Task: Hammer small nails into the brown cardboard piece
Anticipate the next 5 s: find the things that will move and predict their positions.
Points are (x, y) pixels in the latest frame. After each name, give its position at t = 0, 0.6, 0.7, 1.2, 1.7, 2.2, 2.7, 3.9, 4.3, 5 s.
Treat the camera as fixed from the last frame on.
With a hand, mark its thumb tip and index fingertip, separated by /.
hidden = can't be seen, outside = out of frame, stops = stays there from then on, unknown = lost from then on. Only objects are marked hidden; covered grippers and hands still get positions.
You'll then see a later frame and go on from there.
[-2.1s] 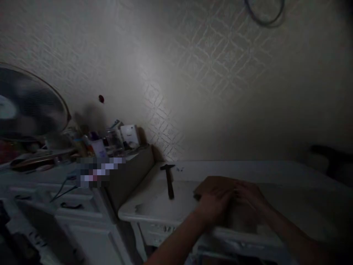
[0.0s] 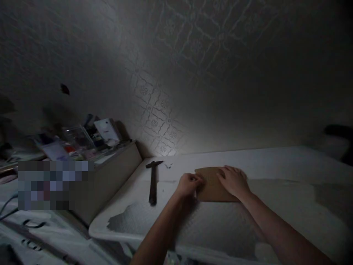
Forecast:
dark-handled hammer: (153, 181) (153, 181) (153, 181) (153, 181) (165, 179) (183, 176) (238, 170) (238, 192) stops
left hand: (201, 182)/(202, 184) (202, 184)/(203, 187) (202, 184)/(203, 185) (162, 181)/(157, 176) unknown
right hand: (219, 174)/(220, 170) (219, 174)/(219, 170) (219, 174)/(219, 170) (220, 172)/(220, 168) (223, 170)/(222, 167) (197, 165)/(195, 167) (229, 159)/(226, 153) (223, 187)/(218, 178) stops

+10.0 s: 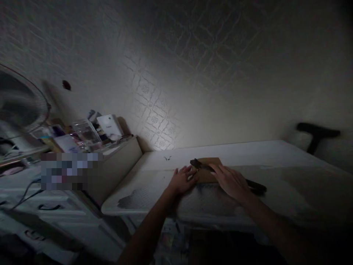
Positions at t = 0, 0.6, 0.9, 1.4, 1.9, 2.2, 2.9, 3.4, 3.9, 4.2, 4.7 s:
dark-handled hammer: (226, 175) (225, 175) (225, 175) (225, 175) (224, 174) (231, 173) (247, 179) (250, 181) stops
left hand: (198, 179)/(197, 171) (197, 179)/(196, 172) (197, 179)/(196, 171) (197, 179)/(196, 171) (197, 179)/(196, 171) (197, 179)/(197, 171) (197, 179)/(198, 171) (198, 179)/(198, 170) (175, 162)/(178, 161) (170, 157)/(171, 155) (171, 155)/(171, 156)
right hand: (214, 174)/(210, 166) (214, 173)/(210, 166) (214, 173)/(210, 166) (214, 173)/(210, 166) (214, 173)/(210, 167) (218, 169)/(216, 162) (234, 169)/(234, 165) (230, 168)/(229, 165) (215, 174)/(212, 173) stops

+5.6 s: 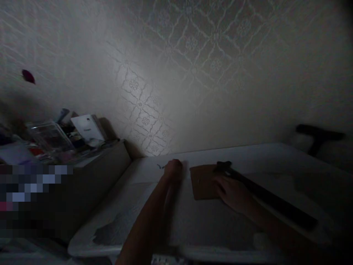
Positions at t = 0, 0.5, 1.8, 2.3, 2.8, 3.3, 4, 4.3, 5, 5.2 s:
small metal nail: hidden hidden (208, 169) (209, 168) hidden hidden hidden hidden hidden (200, 181)
left hand: (180, 168)/(182, 167) (189, 162)/(190, 163) (210, 171)/(210, 170) (208, 171)/(211, 168) (199, 174)/(203, 174) (201, 177)/(201, 181) (201, 181)/(202, 182) (201, 181)/(204, 180) (200, 178)/(203, 179) (198, 178)/(201, 177)
right hand: (219, 185)/(213, 183) (218, 185)/(214, 183) (213, 171)/(210, 171) (213, 171)/(210, 172) (215, 170)/(212, 172) (214, 171)/(212, 173) (214, 171)/(212, 173) (215, 172)/(213, 174) (231, 173)/(234, 171) (232, 174)/(234, 172)

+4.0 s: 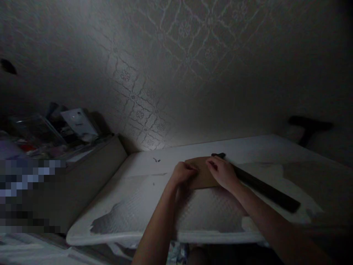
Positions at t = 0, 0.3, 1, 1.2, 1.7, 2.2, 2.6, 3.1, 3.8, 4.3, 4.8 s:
dark-handled hammer: (251, 180) (251, 180) (250, 180) (251, 179) (237, 175) (233, 175) stops
right hand: (208, 163)/(206, 165) (208, 163)/(207, 165) (225, 165)/(228, 162) (225, 165)/(227, 163) (214, 164)/(208, 160) (211, 166)/(204, 160) (210, 167)/(204, 162) (209, 166)/(205, 163) (212, 170)/(213, 167) stops

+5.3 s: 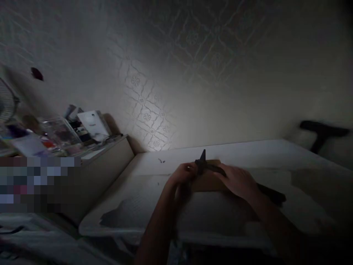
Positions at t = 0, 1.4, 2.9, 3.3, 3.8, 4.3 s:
dark-handled hammer: (238, 179) (236, 177) (236, 178) (234, 177) (230, 177) (230, 177)
left hand: (196, 175)/(197, 173) (197, 181)/(196, 180) unknown
right hand: (216, 173)/(218, 169) (217, 173)/(216, 169) (217, 174)/(214, 169) (216, 172)/(214, 167) (213, 174)/(210, 169) (213, 174)/(211, 169)

